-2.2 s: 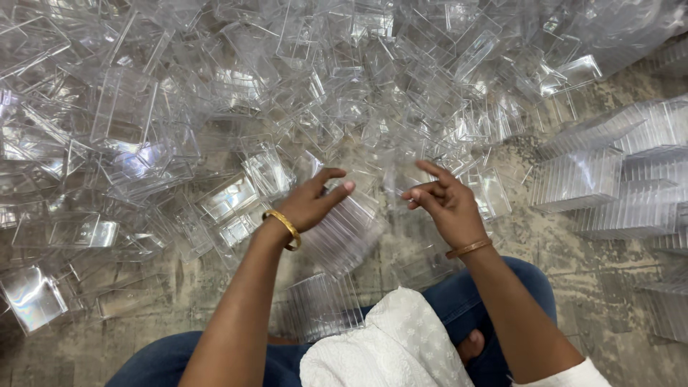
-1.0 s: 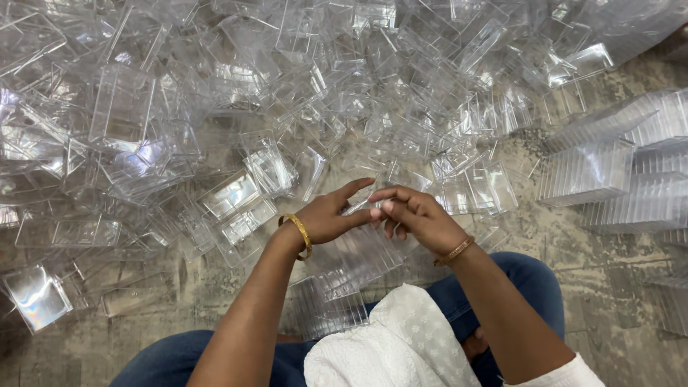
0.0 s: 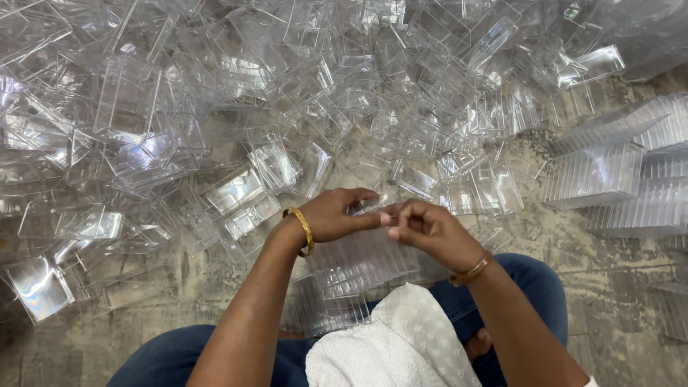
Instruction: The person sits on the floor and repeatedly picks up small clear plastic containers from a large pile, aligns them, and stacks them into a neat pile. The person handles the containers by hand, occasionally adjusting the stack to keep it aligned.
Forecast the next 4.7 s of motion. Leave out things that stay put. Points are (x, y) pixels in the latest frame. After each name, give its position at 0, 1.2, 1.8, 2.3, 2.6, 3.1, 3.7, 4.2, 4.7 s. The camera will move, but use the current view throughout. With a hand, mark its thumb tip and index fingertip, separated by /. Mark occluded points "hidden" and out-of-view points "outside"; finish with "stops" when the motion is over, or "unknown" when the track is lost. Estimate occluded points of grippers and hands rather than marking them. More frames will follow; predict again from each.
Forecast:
stack of clear plastic containers: (360, 249) (341, 225) (341, 223) (336, 217) (335, 216) (334, 215) (352, 246) (350, 238) (377, 245)
clear plastic container: hidden (402, 258) (369, 268) hidden hidden hidden hidden hidden hidden
clear plastic container: (497, 189) (497, 189) (497, 189) (497, 189) (497, 189) (497, 189) (497, 189) (464, 214) (414, 214)
left hand: (384, 224)/(371, 196) (353, 181)/(333, 169) (346, 168)/(339, 166) (340, 161)/(330, 161) (339, 162)/(330, 161) (337, 165)/(327, 159) (372, 200)/(367, 182) (364, 188)/(360, 175) (386, 204)/(395, 177)
right hand: (391, 229)/(400, 229) (393, 260)/(398, 222) (357, 267)/(373, 233) (346, 261)/(364, 232) (356, 276)/(369, 241) (374, 243)/(375, 219) (391, 226)/(385, 223) (475, 193)/(475, 187) (405, 209)/(400, 205)

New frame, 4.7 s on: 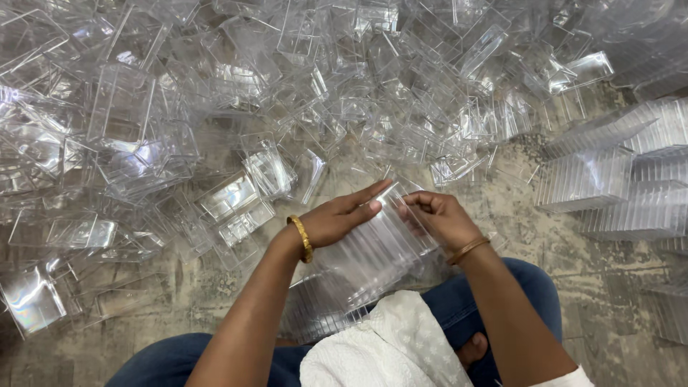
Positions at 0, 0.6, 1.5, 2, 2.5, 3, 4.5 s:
stack of clear plastic containers: (371, 247) (357, 228) (362, 234) (362, 233) (363, 236) (366, 228) (592, 266)
left hand: (379, 206)/(388, 179) (358, 184)/(356, 164) (367, 213)/(363, 181) (368, 214)/(362, 185) (368, 212)/(362, 178) (357, 183)/(357, 164) (216, 205)/(171, 183)
right hand: (399, 211)/(394, 207) (402, 230)/(406, 202) (416, 235)/(425, 223) (421, 232)/(428, 223) (421, 234)/(428, 227) (402, 251)/(416, 207) (628, 272)/(570, 266)

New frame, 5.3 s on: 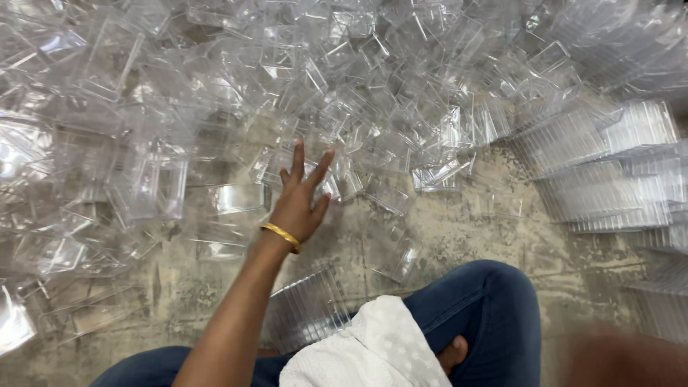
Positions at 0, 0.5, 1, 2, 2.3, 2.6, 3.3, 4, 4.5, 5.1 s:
stack of clear plastic containers: hidden hidden hidden (299, 170) (301, 178) (329, 207) (330, 203) (235, 159) (263, 164) (353, 197)
clear plastic container: hidden hidden hidden hidden (239, 242) (239, 242) (239, 242) (309, 212) (355, 192) (368, 199)
left hand: (332, 185)/(334, 136) (285, 203)/(273, 177) (176, 168)/(102, 137) (280, 147)/(274, 141) (278, 156)/(286, 166) (305, 189)/(310, 194) (313, 186)/(327, 191) (175, 146)/(219, 139) (217, 146)/(250, 143) (314, 170)/(323, 177)

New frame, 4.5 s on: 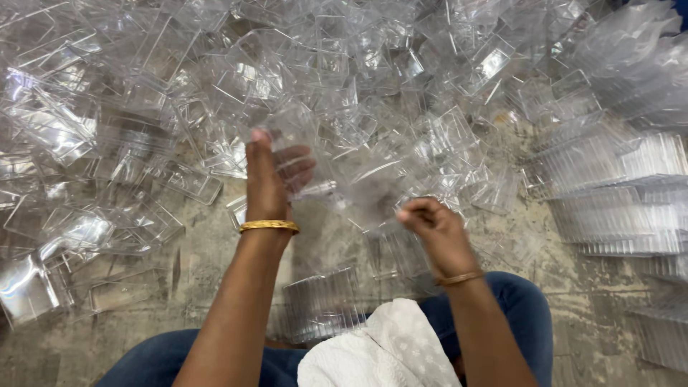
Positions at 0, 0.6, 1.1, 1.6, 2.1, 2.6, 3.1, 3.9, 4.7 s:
stack of clear plastic containers: (292, 156) (375, 197) (400, 204) (394, 212) (372, 219) (382, 243) (393, 244) (373, 226) (382, 253)
clear plastic container: (374, 193) (389, 200) hidden hidden hidden hidden hidden hidden hidden
clear plastic container: hidden hidden hidden (499, 189) (499, 189) (501, 191) (418, 216) hidden hidden
clear plastic container: hidden hidden hidden hidden hidden hidden hidden (525, 190) (404, 230)
left hand: (254, 134)/(281, 135) (340, 168)/(344, 176) (354, 169)/(371, 174) (381, 202)/(366, 180) (373, 186)/(361, 177) (390, 207)/(378, 189) (397, 205)/(398, 173) (367, 172)/(366, 176) (390, 203)/(394, 197)
right hand: (401, 213)/(404, 207) (401, 218)/(402, 198) (414, 224)/(423, 218) (408, 241)/(409, 198) (505, 211)/(515, 198) (516, 202)/(519, 179) (427, 214)/(411, 202) (545, 179)/(549, 178) (412, 217)/(407, 211)

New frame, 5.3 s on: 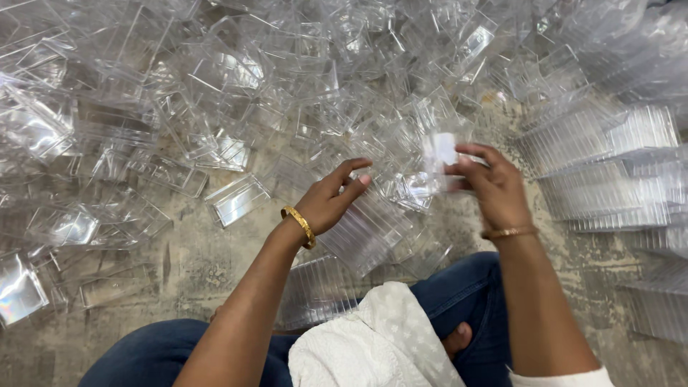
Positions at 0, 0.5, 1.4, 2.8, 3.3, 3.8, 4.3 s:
stack of clear plastic containers: (365, 231) (365, 235) (321, 185) (304, 181) (342, 215) (336, 210) (316, 153)
clear plastic container: (443, 159) (390, 205) hidden hidden hidden hidden hidden
clear plastic container: hidden hidden hidden hidden hidden (405, 219) (409, 198)
left hand: (368, 180)/(367, 163) (367, 178)/(378, 161) (291, 126)/(300, 131) (282, 122)/(279, 111) (343, 167)/(355, 142) (335, 156)/(339, 143) (264, 113)/(262, 104)
right hand: (458, 167)/(453, 157) (404, 197)/(382, 186) (369, 217)/(369, 209) (390, 179)/(384, 177) (383, 179)/(379, 177) (396, 231)/(415, 202) (405, 215)/(420, 183)

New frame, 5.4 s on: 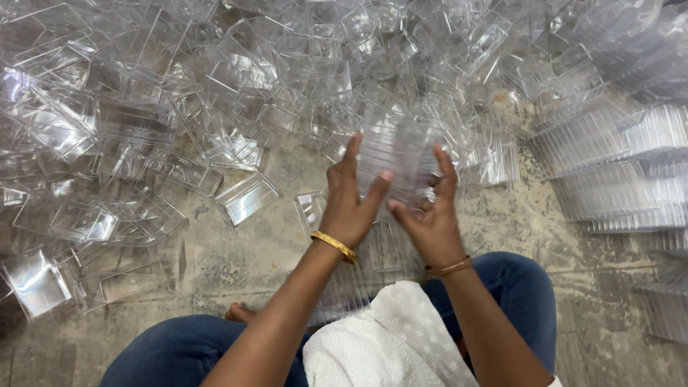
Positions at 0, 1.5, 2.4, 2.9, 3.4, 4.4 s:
stack of clear plastic containers: (396, 161) (360, 246) (341, 272) (358, 258) (374, 250) (598, 211)
left hand: (386, 178)/(351, 136) (352, 213)/(339, 196) (348, 224)/(336, 207) (349, 219)/(346, 198) (350, 207)/(353, 197) (309, 193)/(275, 148)
right hand: (389, 206)/(439, 148) (390, 257)/(404, 207) (425, 242)/(426, 214) (401, 260)/(402, 223) (393, 279)/(412, 236) (387, 257)/(396, 225)

